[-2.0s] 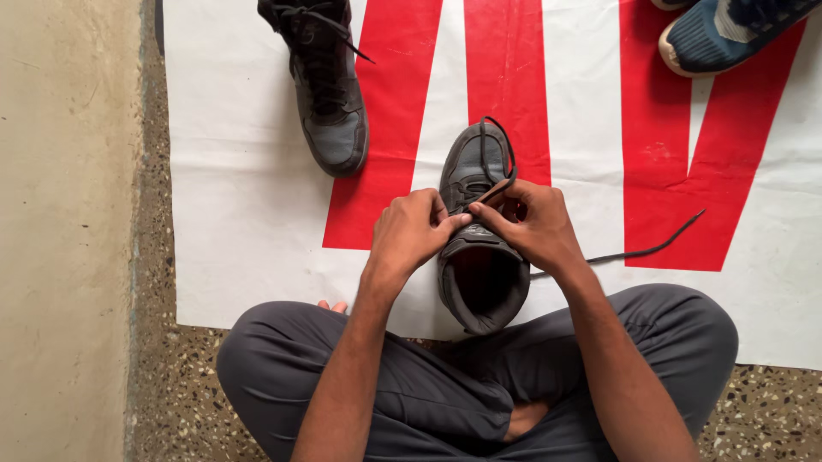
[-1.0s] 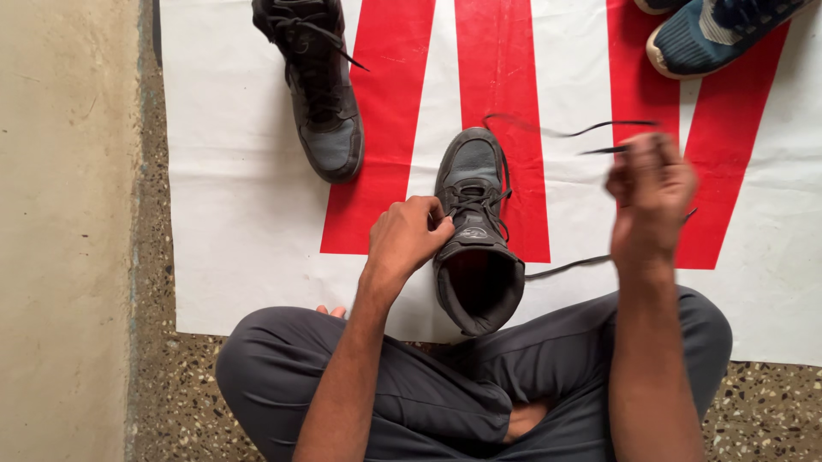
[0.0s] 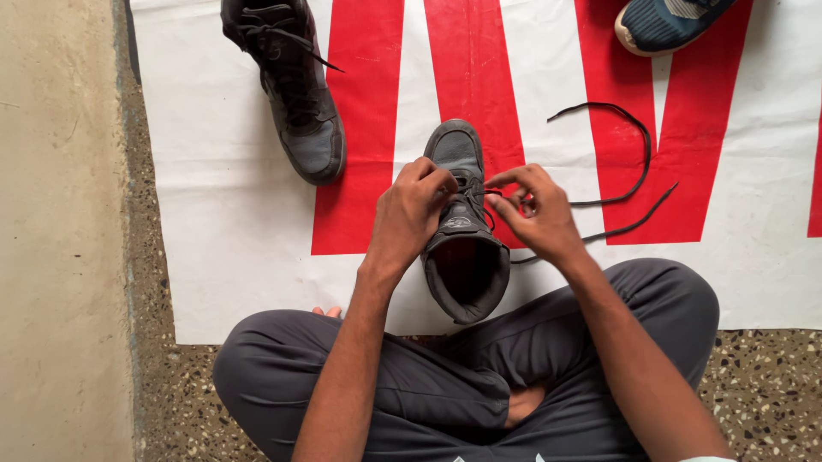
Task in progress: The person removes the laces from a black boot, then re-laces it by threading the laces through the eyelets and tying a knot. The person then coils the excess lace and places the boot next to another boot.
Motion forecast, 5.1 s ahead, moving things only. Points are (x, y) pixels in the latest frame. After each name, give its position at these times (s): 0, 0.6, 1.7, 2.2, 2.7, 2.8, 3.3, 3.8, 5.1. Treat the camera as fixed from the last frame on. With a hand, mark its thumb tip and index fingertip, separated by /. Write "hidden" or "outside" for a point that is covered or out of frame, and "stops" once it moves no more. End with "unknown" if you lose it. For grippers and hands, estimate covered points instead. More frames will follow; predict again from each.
left hand: (451, 195)/(449, 190) (450, 198)/(448, 193) (454, 199)/(453, 191) (458, 201)/(461, 189) (452, 194)/(463, 181) (454, 197)/(461, 189) (449, 198)/(451, 195) (437, 197)/(438, 188) (464, 196)/(454, 194)
right hand: (489, 201)/(491, 189) (579, 171)/(586, 170) (688, 120)/(696, 103) (491, 220)/(493, 216) (510, 207)/(510, 216) (512, 207)/(510, 216) (511, 203)/(509, 210) (491, 211)/(493, 220) (506, 207)/(505, 214)

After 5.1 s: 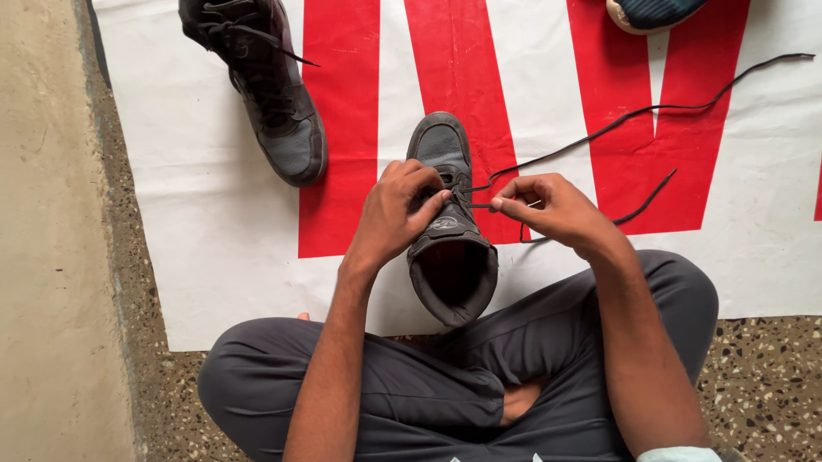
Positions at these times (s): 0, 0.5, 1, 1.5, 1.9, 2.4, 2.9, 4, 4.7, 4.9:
left hand: (448, 195)/(438, 192) (410, 168)/(408, 183) (442, 183)/(431, 186) (461, 188)/(443, 189) (459, 191)/(444, 189) (447, 183)/(437, 183) (431, 178)/(421, 183) (444, 183)/(447, 183) (453, 184)/(444, 176) (455, 203)/(439, 195)
right hand: (494, 203)/(494, 210) (468, 205)/(479, 213) (509, 202)/(511, 212) (498, 209)/(497, 215) (495, 211)/(495, 217) (498, 203)/(496, 208) (494, 205)/(495, 213) (481, 211)/(483, 218) (489, 210)/(492, 221) (489, 211)/(492, 222)

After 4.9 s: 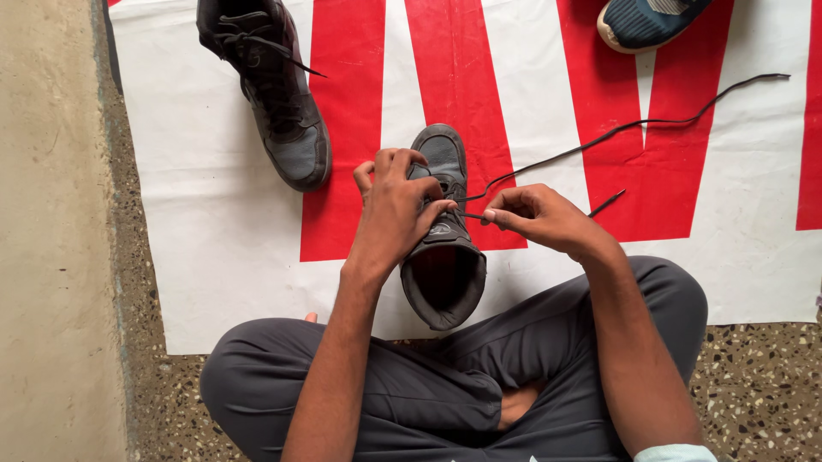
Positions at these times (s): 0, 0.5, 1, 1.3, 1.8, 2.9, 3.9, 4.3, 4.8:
black shoelace: (457, 205) (455, 208) (456, 207) (450, 204) (437, 200) (452, 203) (446, 204) (435, 198) (448, 205)
left hand: (454, 208)/(439, 200) (453, 206)/(440, 202) (449, 202)/(440, 202) (441, 200)/(433, 198) (404, 179)/(394, 183) (439, 208)/(430, 202) (425, 194)/(415, 194) (403, 183)/(407, 176) (439, 200)/(431, 195)
right hand: (486, 216)/(489, 228) (481, 216)/(481, 224) (469, 222)/(471, 228) (468, 221)/(471, 227) (469, 219)/(470, 224) (597, 168)/(590, 174) (478, 215)/(483, 222) (461, 211)/(467, 220) (493, 216)/(493, 223)

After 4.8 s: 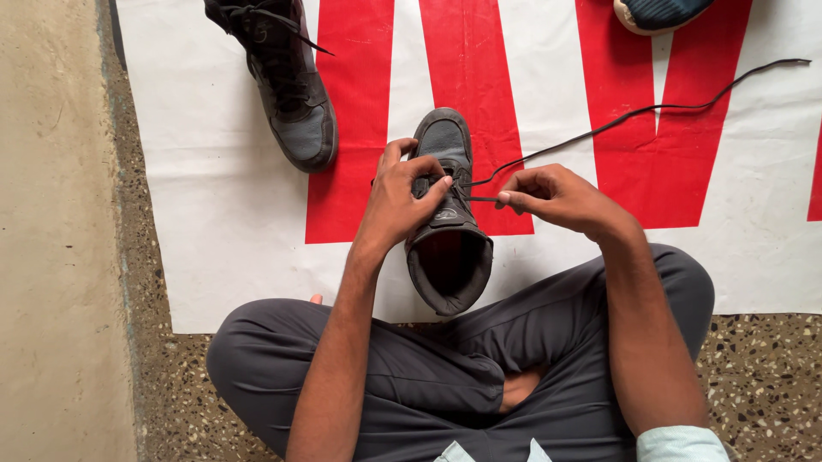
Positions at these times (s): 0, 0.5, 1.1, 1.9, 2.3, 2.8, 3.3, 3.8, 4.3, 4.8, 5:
left hand: (448, 182)/(440, 177) (428, 170)/(423, 175) (452, 178)/(453, 168) (442, 183)/(432, 172) (442, 192)/(445, 186) (424, 180)/(427, 175) (415, 184)/(425, 173) (422, 185)/(432, 176) (409, 174)/(421, 166) (385, 145)/(390, 153) (363, 143)/(371, 145)
right hand: (502, 200)/(502, 207) (493, 203)/(492, 210) (487, 201)/(489, 206) (480, 203)/(483, 209) (481, 202)/(484, 208) (477, 201)/(481, 207) (471, 219)/(475, 208) (474, 236)/(455, 191) stops

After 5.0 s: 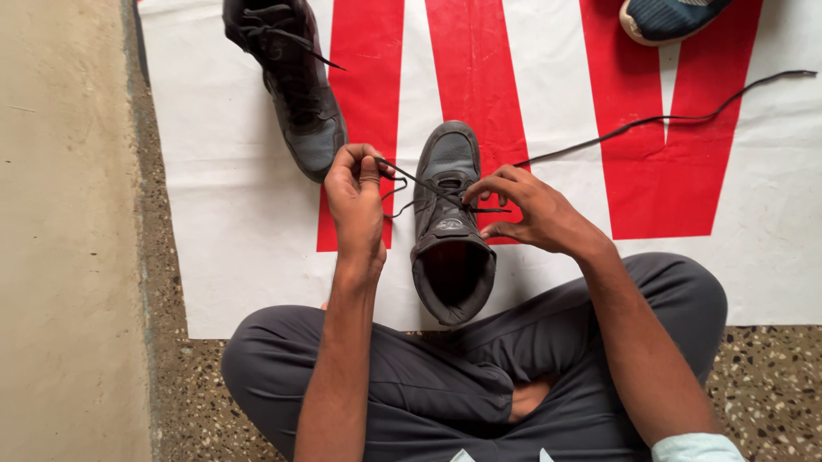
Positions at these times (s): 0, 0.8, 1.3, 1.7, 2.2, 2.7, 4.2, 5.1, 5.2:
left hand: (373, 154)/(381, 156) (443, 192)/(455, 192) (439, 195)/(444, 185) (427, 196)/(442, 184) (421, 187)/(423, 180) (423, 180)/(421, 180) (248, 163)/(245, 167) (420, 199)/(405, 203) (414, 202)/(402, 207)
right hand: (481, 244)/(468, 199) (491, 217)/(499, 223) (495, 205)/(497, 223) (490, 207)/(496, 222) (476, 207)/(486, 221) (474, 210)/(461, 199) (497, 187)/(488, 182) (510, 207)/(529, 211) (514, 213)/(531, 214)

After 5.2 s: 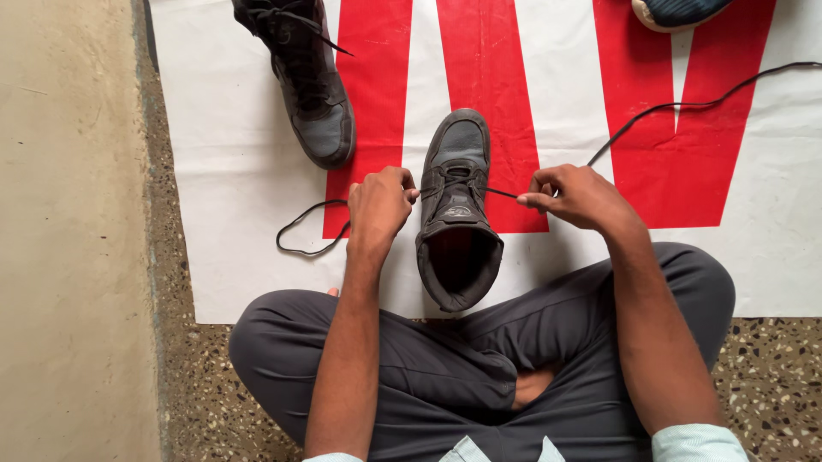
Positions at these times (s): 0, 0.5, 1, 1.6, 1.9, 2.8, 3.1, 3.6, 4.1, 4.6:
left hand: (420, 189)/(408, 195) (442, 173)/(438, 169) (453, 180)/(451, 169) (449, 180)/(446, 173) (448, 176)/(447, 175) (443, 184)/(437, 176) (442, 179)/(440, 170) (451, 180)/(453, 166) (441, 191)/(433, 170) (442, 191)/(439, 177)
right hand: (520, 202)/(537, 203) (474, 185)/(471, 173) (463, 183)/(473, 176) (473, 160)/(475, 162) (461, 182)/(459, 171) (473, 160)/(471, 154) (465, 172)/(466, 160) (455, 194)/(458, 182) (450, 178)/(457, 182) (478, 161)/(477, 175)

